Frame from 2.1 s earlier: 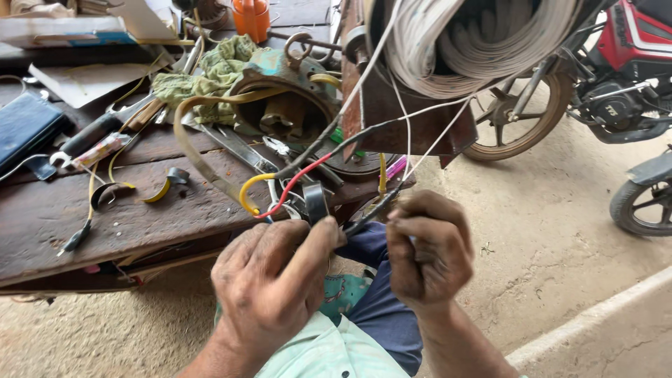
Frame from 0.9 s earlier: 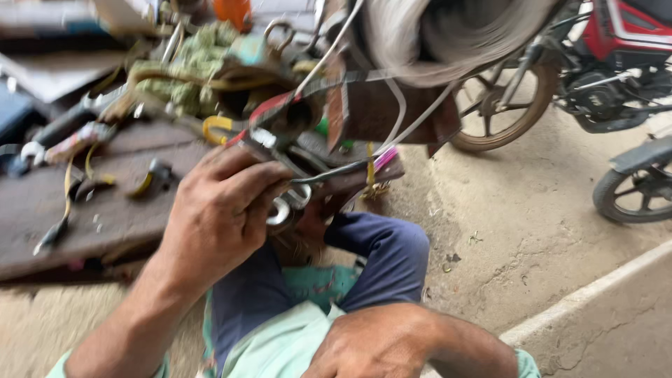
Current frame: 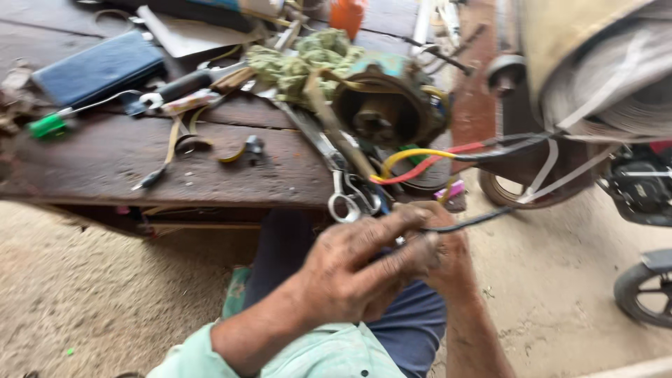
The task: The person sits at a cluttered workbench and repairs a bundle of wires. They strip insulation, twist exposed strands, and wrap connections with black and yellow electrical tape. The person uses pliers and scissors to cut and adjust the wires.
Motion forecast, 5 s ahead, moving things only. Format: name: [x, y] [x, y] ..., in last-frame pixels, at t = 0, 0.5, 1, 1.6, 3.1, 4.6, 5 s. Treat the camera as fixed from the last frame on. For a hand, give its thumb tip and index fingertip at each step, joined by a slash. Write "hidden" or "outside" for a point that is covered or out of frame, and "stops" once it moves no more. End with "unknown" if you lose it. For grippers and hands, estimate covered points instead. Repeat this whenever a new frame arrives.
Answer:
black electrical tape roll: [359, 240] [313, 193] [301, 175] stops
cable with red, yellow and blue wires: [388, 181] [388, 181] [388, 181] [388, 181] [376, 196] [414, 225] [413, 230]
black tape strip: [232, 155] [232, 155] [232, 153] [277, 218] [366, 279] [378, 280] [375, 282]
left hand: [409, 268]/[424, 240] [231, 185]/[222, 165] [227, 166]/[222, 159] [263, 209]/[257, 203] [293, 86]/[313, 112] [383, 108]/[412, 128] [390, 114]/[418, 134]
right hand: [406, 232]/[402, 209] [311, 188]/[311, 169] [300, 171]/[311, 148] [309, 203]/[299, 195] [369, 273]/[367, 254] [399, 283]/[396, 260] [402, 287]/[393, 258]

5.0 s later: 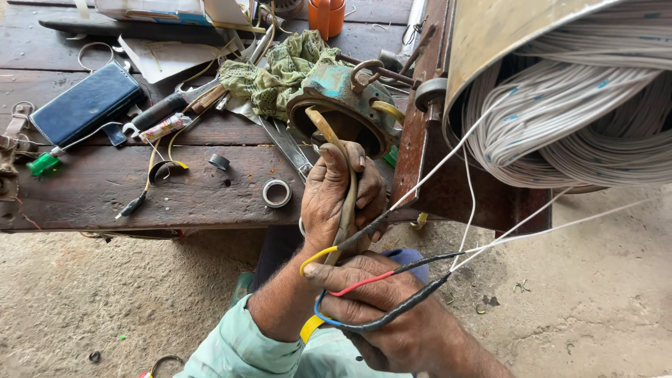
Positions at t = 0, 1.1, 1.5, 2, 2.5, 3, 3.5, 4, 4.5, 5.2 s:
cable with red, yellow and blue wires: [334, 281] [337, 282] [340, 284] [345, 283] [288, 293] [326, 264] [287, 282] stops
black tape strip: [311, 327] [318, 321] [320, 319] [322, 320] outside [390, 318] [377, 332] [347, 351] outside outside
left hand: [318, 148]/[356, 165] [338, 152]/[377, 163] [340, 154]/[378, 166] [338, 156]/[373, 165] [170, 272]/[193, 252] [372, 354]/[365, 320] [361, 367]/[370, 345] [330, 361]/[341, 355] outside outside
right hand: [345, 329]/[324, 305] [345, 333]/[334, 303] [343, 328]/[333, 301] [332, 322]/[335, 303] outside/[412, 343] [413, 319]/[399, 301] [381, 332]/[390, 317] [350, 349]/[349, 341] outside outside

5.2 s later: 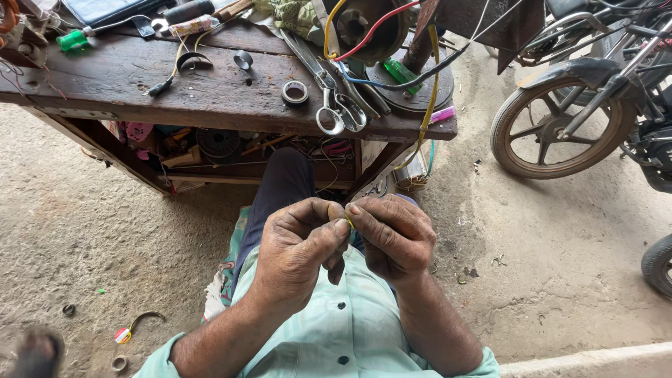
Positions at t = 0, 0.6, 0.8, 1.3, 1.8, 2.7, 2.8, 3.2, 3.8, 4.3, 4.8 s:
black tape strip: [350, 223] [345, 212] [342, 212] [341, 208] [340, 208] [336, 207] [337, 207] [331, 212] [324, 213] [324, 215] [315, 219]
left hand: [339, 224]/[345, 226] [330, 222]/[338, 221] [325, 222]/[330, 219] [322, 221]/[327, 220] [322, 220]/[328, 218] [321, 218]/[329, 215] [319, 216]/[327, 215] [316, 218]/[323, 216] [318, 217]/[324, 218] [321, 220]/[321, 220] [310, 226]/[306, 220]
right hand: [351, 219]/[350, 209] [343, 223]/[339, 209] [335, 231]/[329, 209] [330, 228]/[324, 207] [335, 224]/[326, 206] [334, 217]/[325, 202] [335, 220]/[325, 202] [325, 224]/[316, 206] [324, 224]/[317, 203] [324, 226]/[314, 206] [322, 233]/[311, 210]

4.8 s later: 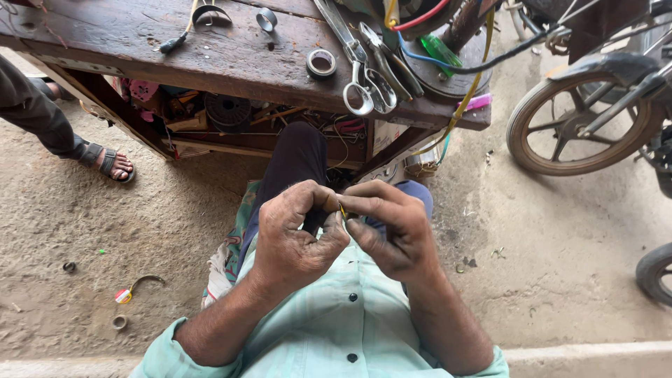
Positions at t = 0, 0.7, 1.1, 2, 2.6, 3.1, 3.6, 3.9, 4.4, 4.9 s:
cable with red, yellow and blue wires: [399, 27] [399, 27] [399, 27] [399, 27] [399, 27] [399, 27] [399, 27] outside [431, 59] [419, 51]
black tape strip: [342, 211] [344, 217] [344, 218] [338, 217] [344, 195] [342, 190] [450, 140] [549, 50] [530, 20] [486, 15]
yellow tape backing strip: hidden hidden hidden [345, 218] [354, 196] [461, 170] hidden hidden hidden hidden
left hand: [336, 217]/[333, 212] [353, 224]/[339, 215] [343, 226]/[335, 218] [330, 223]/[329, 220] [338, 204]/[336, 200] [332, 193]/[333, 193] [492, 157]/[482, 122] [495, 19]/outside [537, 31]/outside [482, 20]/outside
right hand: [349, 227]/[340, 201] [349, 223]/[346, 213] [351, 221]/[346, 215] [349, 219]/[346, 218] [369, 197]/[368, 194] [432, 196]/[458, 166] [449, 156]/[446, 141] [573, 81]/[571, 47] [505, 58]/[504, 33] [488, 45]/[479, 26]

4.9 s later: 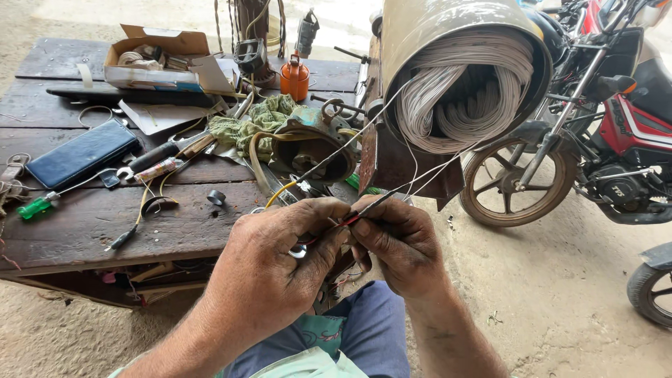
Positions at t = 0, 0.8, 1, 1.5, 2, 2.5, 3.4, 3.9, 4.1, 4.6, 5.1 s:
cable with red, yellow and blue wires: [320, 229] [317, 230] [319, 229] [320, 223] [314, 206] [300, 200] [293, 192] [307, 215] [309, 218] [285, 189] [311, 218]
black tape strip: [349, 219] [348, 212] [345, 213] [349, 223] [366, 230] [355, 205] [390, 215] [373, 203] [373, 223] [347, 171] [379, 232]
left hand: [338, 240]/[345, 218] [334, 238]/[339, 186] [334, 238]/[341, 198] [341, 233]/[336, 208] [336, 226]/[333, 207] [342, 227]/[338, 201] [334, 230]/[323, 216] [341, 224]/[341, 201] [342, 232]/[351, 214] [340, 225]/[343, 199] [355, 228]/[354, 211]
right hand: [363, 228]/[353, 216] [363, 223]/[352, 213] [361, 224]/[351, 211] [360, 238]/[348, 229] [392, 261]/[378, 236] [340, 178]/[353, 153] [355, 198]/[364, 176] [376, 221]/[354, 168] [345, 169]/[350, 144] [364, 151]/[368, 151] [350, 183]/[348, 145]

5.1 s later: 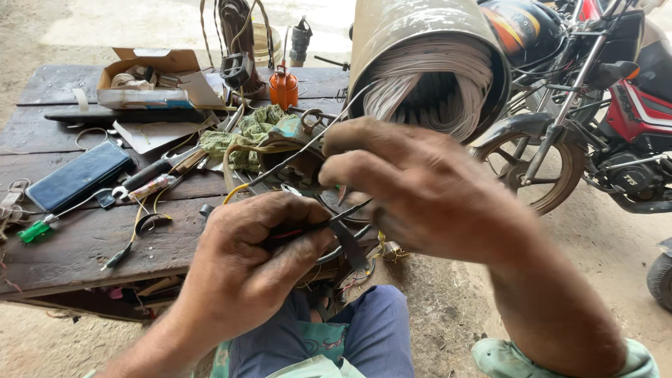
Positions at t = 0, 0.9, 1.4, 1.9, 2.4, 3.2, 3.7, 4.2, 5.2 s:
cable with red, yellow and blue wires: [289, 231] [294, 231] [292, 227] [267, 194] [293, 223] [309, 219] [272, 199] [309, 215] [319, 210]
black tape strip: [349, 244] [350, 222] [339, 231] [325, 196] [350, 212] [365, 237] [348, 189] [368, 238] [369, 206]
left hand: [324, 241]/[324, 224] [333, 234]/[330, 212] [323, 233]/[331, 222] [334, 229]/[320, 211] [328, 225]/[328, 212] [334, 220]/[340, 212] [345, 214]/[349, 192] [344, 220]/[352, 201] [352, 209]/[357, 200]
right hand: [310, 198]/[302, 161] [341, 202]/[311, 161] [352, 225]/[347, 215] [346, 205]/[336, 167] [359, 228]/[354, 211] [346, 210]/[338, 201] [345, 174]/[351, 167] [362, 221]/[354, 212] [385, 210]/[378, 202]

